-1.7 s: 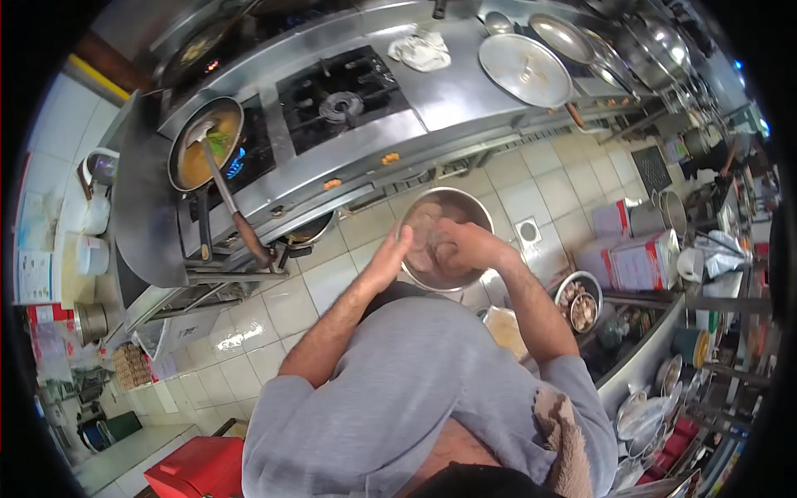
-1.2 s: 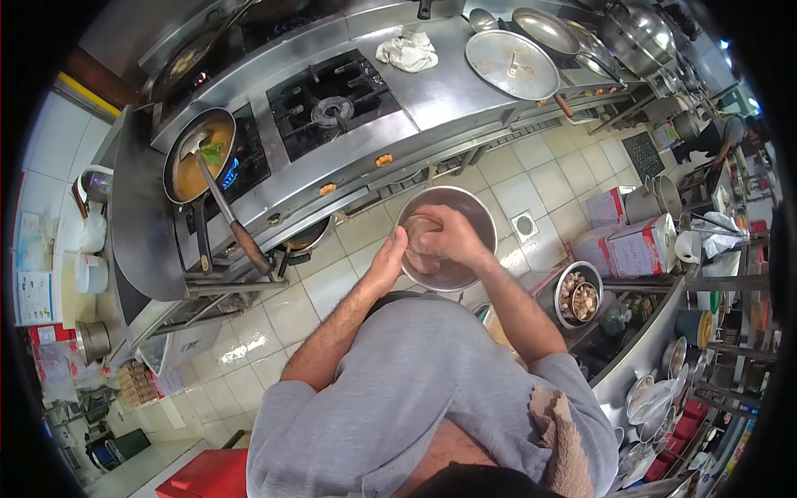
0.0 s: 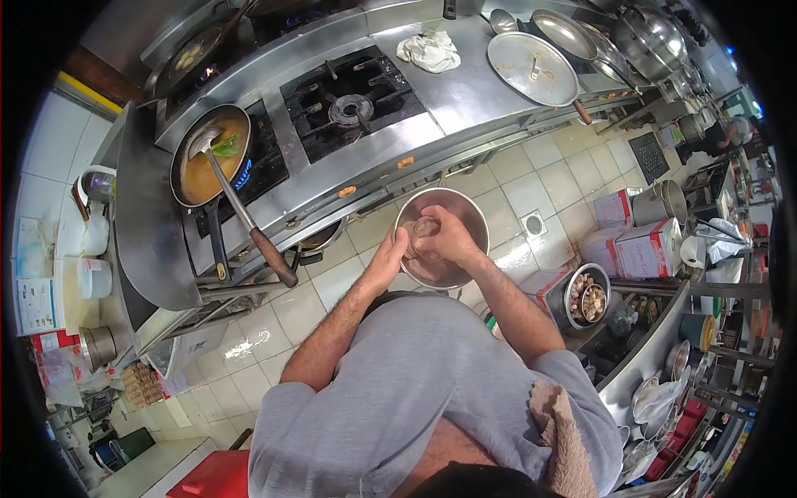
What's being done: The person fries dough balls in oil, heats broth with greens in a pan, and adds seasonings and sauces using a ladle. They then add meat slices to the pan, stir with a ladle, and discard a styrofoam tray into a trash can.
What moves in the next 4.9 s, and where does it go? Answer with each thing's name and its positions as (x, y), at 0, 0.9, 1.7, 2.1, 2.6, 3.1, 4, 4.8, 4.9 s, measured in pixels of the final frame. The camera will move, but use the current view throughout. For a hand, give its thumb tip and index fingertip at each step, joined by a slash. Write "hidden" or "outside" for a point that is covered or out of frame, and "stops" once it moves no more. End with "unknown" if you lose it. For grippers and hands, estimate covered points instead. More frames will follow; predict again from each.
steel mixing bowl: (441, 237) (439, 232) (429, 229) (427, 225) (413, 226) (372, 252) (131, 300) (131, 237) (131, 237)
stack of raw meat slices: (423, 235) (416, 240) (425, 228) (415, 247) (403, 256) (369, 260) (317, 196) (239, 226) (211, 225)
left hand: (401, 230)/(408, 223) (396, 223)/(407, 222) (382, 219)/(400, 224) (382, 212)/(388, 208) (368, 216)/(380, 211) (319, 268)/(323, 242) (135, 309)/(129, 311) (87, 280)/(85, 269) (118, 279)/(112, 258)
right hand: (420, 244)/(424, 215) (411, 260)/(408, 221) (430, 237)/(415, 217) (422, 258)/(404, 239) (409, 288)/(387, 248) (372, 263)/(356, 239) (313, 179)/(324, 160) (229, 225)/(249, 192) (204, 227)/(219, 192)

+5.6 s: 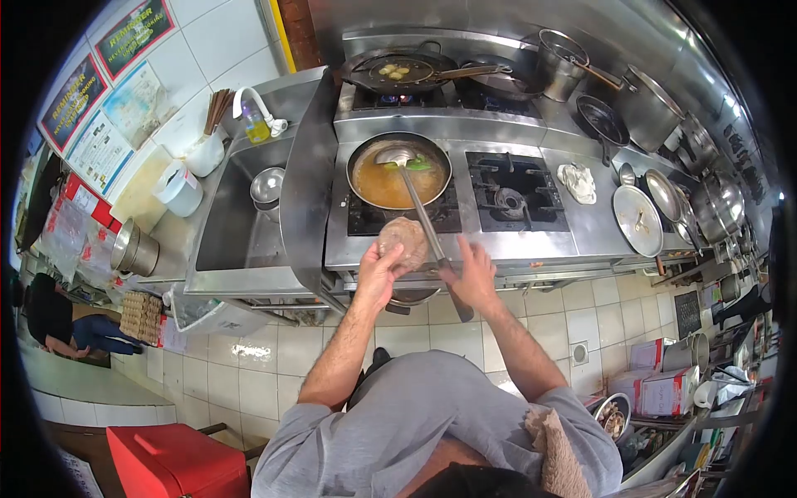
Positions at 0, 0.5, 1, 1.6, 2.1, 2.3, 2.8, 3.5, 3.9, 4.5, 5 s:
stack of raw meat slices: (402, 243) (364, 206) (405, 174) (399, 179) (394, 176) (392, 171) (396, 167) stops
long steel ladle with wooden handle: (428, 229) (452, 216) (457, 253) (445, 236) (434, 231) (432, 227) (434, 226) (429, 220) (428, 222) stops
left hand: (401, 245)/(399, 233) (363, 211)/(348, 194) (402, 184)/(399, 153) (304, 197)/(287, 176) (308, 210)/(292, 191) (308, 212)/(293, 194) (309, 220)/(296, 202) (349, 345)/(340, 334) (347, 373)/(341, 372) (353, 375)/(346, 374) (348, 352)/(341, 347)
right hand: (453, 263)/(469, 231) (465, 283)/(472, 247) (478, 305)/(478, 292) (458, 276)/(457, 263) (443, 264)/(446, 264) (440, 261)/(445, 261) (440, 260)/(445, 258) (445, 256)/(443, 253) (445, 260)/(445, 254) (449, 257)/(448, 245) (428, 272)/(431, 255)

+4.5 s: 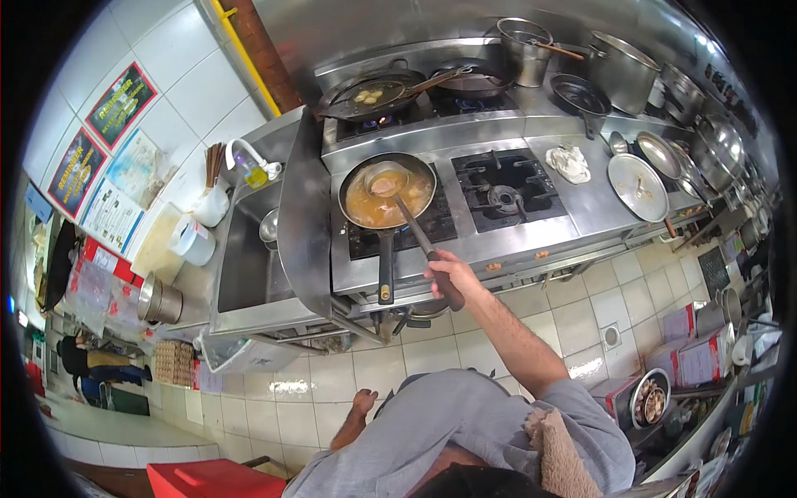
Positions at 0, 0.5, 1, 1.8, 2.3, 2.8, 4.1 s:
long steel ladle with wooden handle: (417, 230) (409, 238) (403, 246) (410, 244) stops
left hand: (377, 392)/(371, 391) (370, 370)/(364, 367) (358, 389)/(351, 386) (371, 391)/(364, 387) (371, 390)/(365, 387) (372, 390)/(366, 384) (523, 405)/(521, 398)
right hand: (434, 263)/(435, 252) (414, 280)/(419, 264) (394, 289)/(404, 268) (413, 284)/(420, 265) (410, 283)/(422, 265) (505, 380)/(514, 361) outside

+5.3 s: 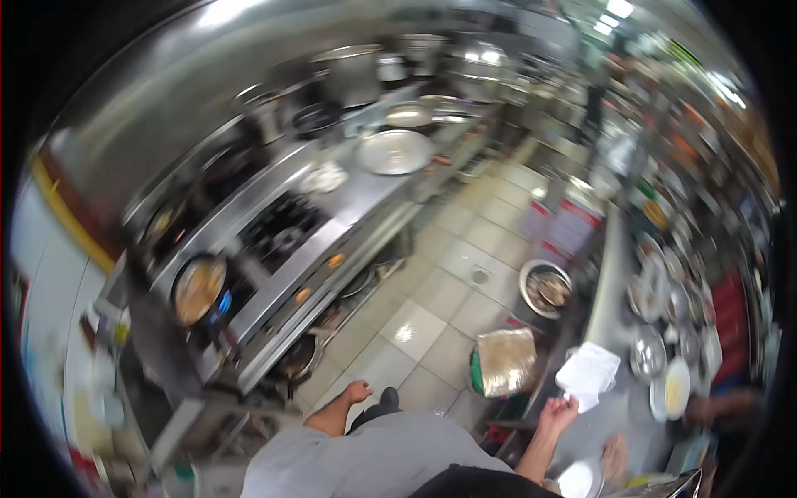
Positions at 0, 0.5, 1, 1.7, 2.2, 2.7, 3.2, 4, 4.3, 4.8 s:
white styrofoam tray with plastic wrap: (588, 372) (433, 353) (279, 416) (214, 468) outside outside hidden hidden hidden hidden
left hand: (374, 392)/(367, 385) (345, 393)/(344, 385) (237, 427)/(244, 420) (225, 491)/(224, 494) outside outside unknown
right hand: (573, 396)/(568, 401) (424, 371)/(425, 373) (291, 410)/(294, 407) (217, 461)/(222, 462) outside outside unknown

